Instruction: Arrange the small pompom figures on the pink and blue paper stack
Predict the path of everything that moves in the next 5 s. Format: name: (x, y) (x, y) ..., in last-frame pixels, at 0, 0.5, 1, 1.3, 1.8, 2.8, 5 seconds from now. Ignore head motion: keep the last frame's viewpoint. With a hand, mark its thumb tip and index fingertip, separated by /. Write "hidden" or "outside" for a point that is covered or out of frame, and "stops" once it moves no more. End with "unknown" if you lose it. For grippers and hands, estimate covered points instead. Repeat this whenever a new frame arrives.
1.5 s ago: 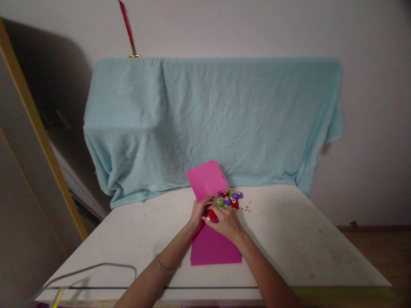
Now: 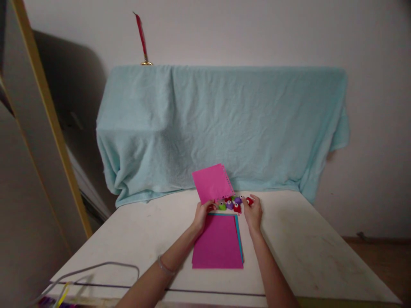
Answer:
pink paper sheet with punched edges: (213, 183) (213, 184) (214, 184) (218, 185) stops
left hand: (213, 201)/(217, 205) (213, 200)/(217, 205) (216, 203)/(219, 206) (219, 204)/(221, 207) (218, 204)/(221, 207) (221, 203)/(222, 205) (222, 206)/(222, 204)
right hand: (245, 198)/(250, 195) (242, 203)/(243, 202) (227, 201)/(226, 201) (225, 201)/(224, 204) (229, 199)/(227, 205) (226, 202)/(225, 207) (224, 203)/(224, 208)

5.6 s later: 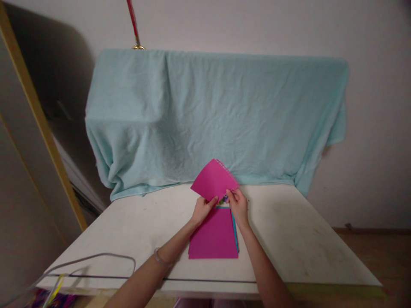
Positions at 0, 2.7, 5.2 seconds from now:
pink paper sheet with punched edges: (215, 181) (201, 175) (207, 187)
purple craft paper punch: hidden (220, 183) (222, 194)
left hand: (218, 197)/(218, 201) (203, 188)/(206, 196) (216, 202)/(217, 205)
right hand: (229, 191)/(228, 195) (217, 183)/(221, 182) (222, 195)/(222, 188)

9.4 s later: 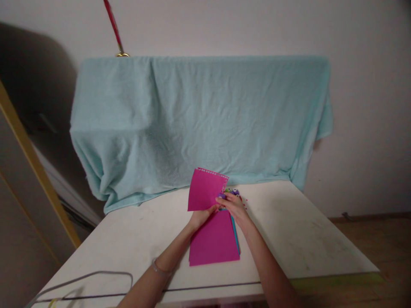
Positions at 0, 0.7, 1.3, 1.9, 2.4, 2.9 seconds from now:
left hand: (218, 204)/(216, 204) (219, 206)/(218, 208) (219, 206)/(219, 208) (216, 200)/(220, 209) (214, 198)/(216, 210) (216, 202)/(218, 213)

